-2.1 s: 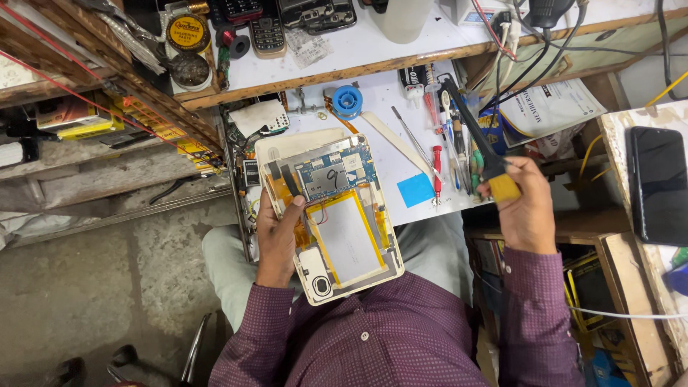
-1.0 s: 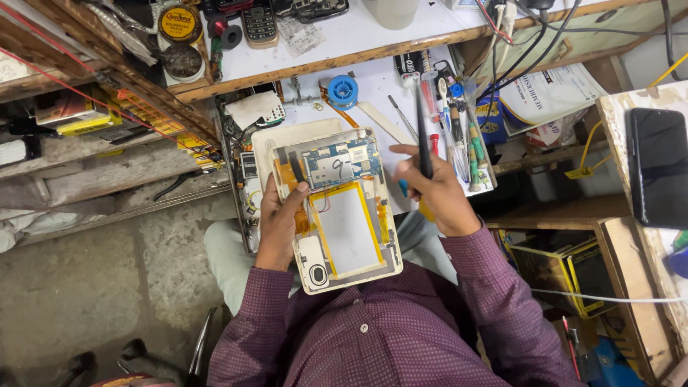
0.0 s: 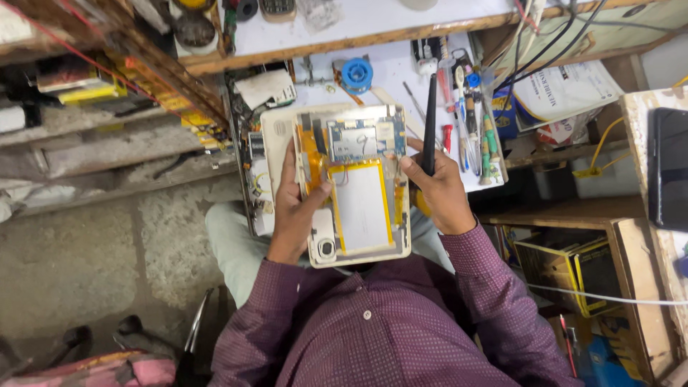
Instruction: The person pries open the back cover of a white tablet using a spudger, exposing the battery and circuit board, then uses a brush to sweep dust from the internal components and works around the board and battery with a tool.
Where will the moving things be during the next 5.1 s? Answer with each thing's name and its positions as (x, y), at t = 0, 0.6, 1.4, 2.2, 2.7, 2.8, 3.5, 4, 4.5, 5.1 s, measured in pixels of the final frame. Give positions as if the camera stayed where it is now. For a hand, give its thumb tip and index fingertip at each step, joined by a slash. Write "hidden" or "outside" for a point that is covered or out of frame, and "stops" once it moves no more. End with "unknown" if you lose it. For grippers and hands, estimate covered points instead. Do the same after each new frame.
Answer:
opened white tablet: (353, 185) (348, 177) (353, 180) (351, 181) (351, 181) (351, 181) (354, 180) (352, 191) (339, 200) (339, 167)
black brush with yellow bristles: (429, 147) (411, 192) (415, 189) (410, 192) (411, 192) (412, 192) (414, 192) (417, 191) (415, 184) (388, 175)
left hand: (328, 188)/(297, 140) (322, 180)/(294, 139) (327, 181)/(301, 142) (339, 172)/(322, 155) (340, 173)/(322, 159) (340, 174)/(322, 158) (342, 176)/(323, 157) (328, 178)/(305, 150) (300, 195)/(279, 165) (308, 167)/(286, 147)
right hand: (402, 163)/(401, 145) (392, 201)/(385, 184) (394, 201)/(387, 188) (392, 202)/(384, 190) (391, 203)/(385, 190) (392, 203)/(385, 190) (394, 203)/(388, 190) (395, 206)/(388, 194) (385, 205)/(379, 193) (379, 187)/(381, 167)

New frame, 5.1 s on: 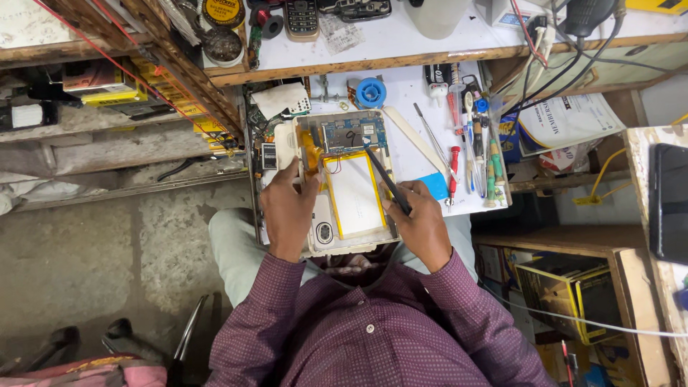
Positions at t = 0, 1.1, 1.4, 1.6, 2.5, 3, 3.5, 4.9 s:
black brush with yellow bristles: (394, 191) (401, 189) (412, 187) (453, 182) (449, 212) (453, 218) (387, 214) (462, 131)
right hand: (385, 203)/(387, 183) (399, 199)/(404, 186) (407, 195)/(409, 190) (431, 184)/(422, 189) (437, 210)/(420, 208) (417, 226)/(408, 216) (384, 248)/(382, 233) (426, 140)/(429, 131)

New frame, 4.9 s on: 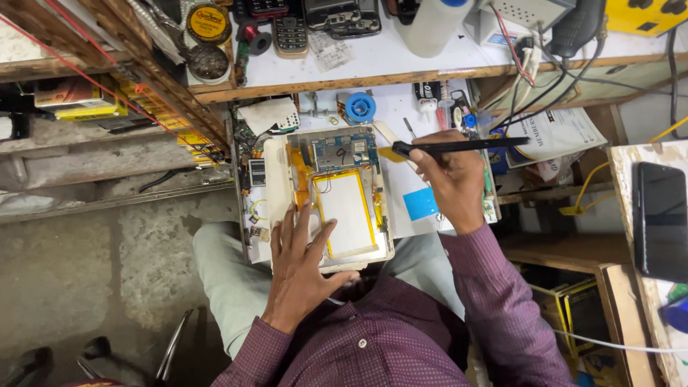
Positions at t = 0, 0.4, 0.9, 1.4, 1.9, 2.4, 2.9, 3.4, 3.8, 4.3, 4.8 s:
black brush with yellow bristles: (451, 146) (392, 136) (350, 123) (331, 126) (318, 123) (316, 129) (319, 128) (328, 121) (367, 115) (376, 110) (417, 105)
right hand: (416, 154)/(419, 146) (378, 141)/(378, 129) (341, 130)/(344, 126) (331, 130)/(327, 128) (317, 135)/(311, 128) (312, 140)/(310, 131) (314, 141)/(310, 134) (312, 141)/(308, 135) (352, 129)/(346, 121) (368, 123)/(368, 119) (395, 115)/(399, 103)

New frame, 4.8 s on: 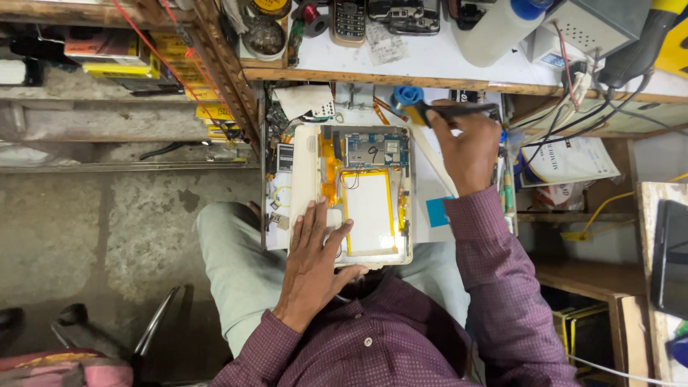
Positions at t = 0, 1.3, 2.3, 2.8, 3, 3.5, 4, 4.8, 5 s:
black brush with yellow bristles: (451, 111) (442, 144) (460, 181) (441, 241) (438, 244) (446, 227) (441, 234) (367, 180) (408, 166)
right hand: (428, 117)/(433, 106) (426, 148)/(424, 145) (432, 194)/(431, 189) (428, 242)/(426, 237) (428, 247)/(424, 243) (428, 240)/(427, 234) (426, 245)/(425, 236) (357, 185)/(353, 177) (396, 168)/(395, 161)

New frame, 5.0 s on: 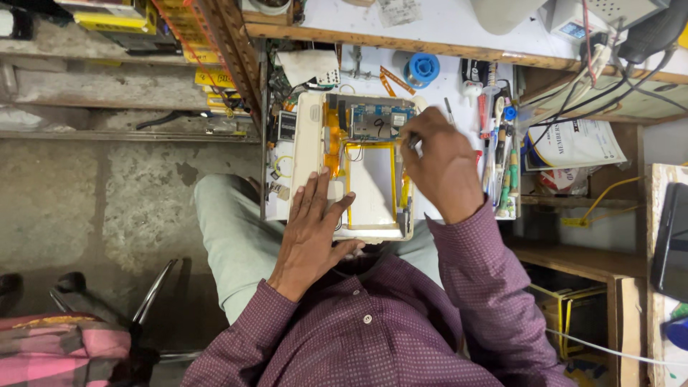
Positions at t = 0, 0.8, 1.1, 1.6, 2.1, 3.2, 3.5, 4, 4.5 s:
black brush with yellow bristles: (413, 141) (389, 124) (378, 130) (390, 129) (401, 120) (353, 104) (341, 104) (347, 110) (346, 144)
left hand: (360, 241)/(349, 194) (363, 243)/(351, 195) (364, 243)/(351, 194) (365, 244)/(352, 195) (363, 244)/(351, 195) (346, 240)/(318, 196) (347, 241)/(319, 197) (348, 240)/(319, 197) (348, 241)/(313, 197)
right hand: (400, 142)/(400, 135) (361, 136)/(360, 130) (373, 133)/(370, 127) (374, 137)/(370, 132) (387, 124)/(385, 118) (337, 115)/(339, 109) (337, 117)/(335, 111) (336, 125)/(335, 118) (336, 159)/(336, 153)

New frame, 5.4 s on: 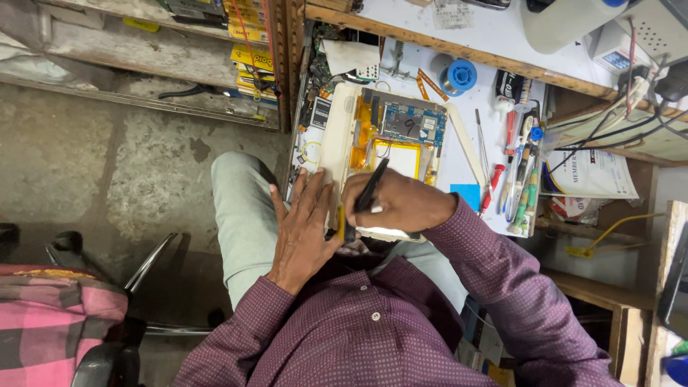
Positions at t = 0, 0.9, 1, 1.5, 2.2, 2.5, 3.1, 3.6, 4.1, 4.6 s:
black brush with yellow bristles: (363, 200) (390, 239) (382, 239) (417, 236) (436, 245) (421, 254) (402, 245) (473, 236) (509, 215) (476, 213)
left hand: (359, 234)/(327, 185) (343, 236)/(337, 200) (341, 235)/(337, 199) (345, 235)/(336, 199) (346, 236)/(336, 199) (345, 236)/(335, 199) (343, 237)/(336, 199) (346, 238)/(338, 204) (342, 225)/(340, 201) (350, 239)/(341, 201)
right hand: (357, 206)/(358, 201) (371, 242)/(369, 231) (375, 249)/(369, 237) (402, 247)/(399, 236) (422, 255)/(418, 245) (415, 261)/(409, 247) (400, 259)/(392, 247) (461, 236)/(460, 229) (479, 204)/(483, 195) (460, 213)/(458, 213)

